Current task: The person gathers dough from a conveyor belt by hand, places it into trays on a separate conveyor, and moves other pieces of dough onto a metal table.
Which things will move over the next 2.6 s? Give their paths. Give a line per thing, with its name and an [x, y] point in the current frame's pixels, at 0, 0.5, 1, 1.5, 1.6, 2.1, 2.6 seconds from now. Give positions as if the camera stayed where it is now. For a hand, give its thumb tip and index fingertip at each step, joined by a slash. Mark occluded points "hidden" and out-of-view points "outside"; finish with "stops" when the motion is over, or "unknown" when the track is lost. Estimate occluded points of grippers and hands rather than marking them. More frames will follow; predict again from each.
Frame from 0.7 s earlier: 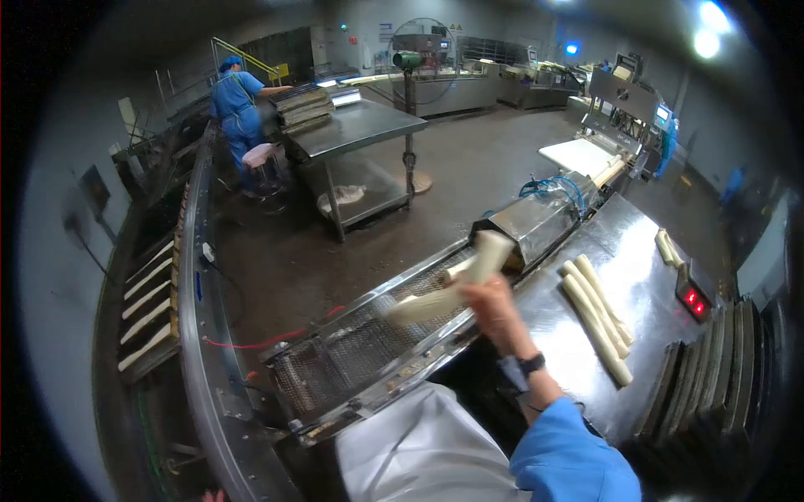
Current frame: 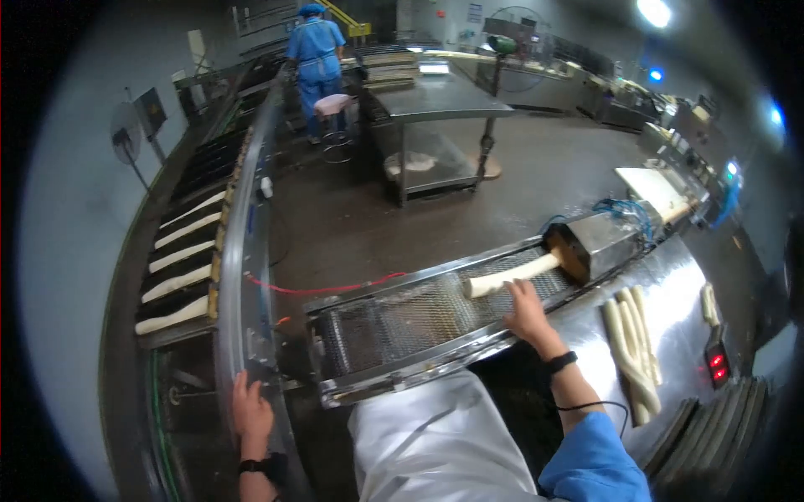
long pale dough log: [513, 276] [510, 272] [621, 338] stops
left hand: [258, 402]/[256, 385] [258, 395]/[256, 378] [255, 397]/[253, 377] [260, 408]/[258, 388] [260, 407]/[258, 386] [259, 405]/[257, 387] [280, 389]/[274, 370]
right hand: [511, 313]/[509, 284] [473, 293]/[471, 277] [651, 386]/[665, 381] [646, 378]/[663, 383] [633, 379]/[660, 374] [629, 364]/[655, 340] [627, 387]/[653, 370]

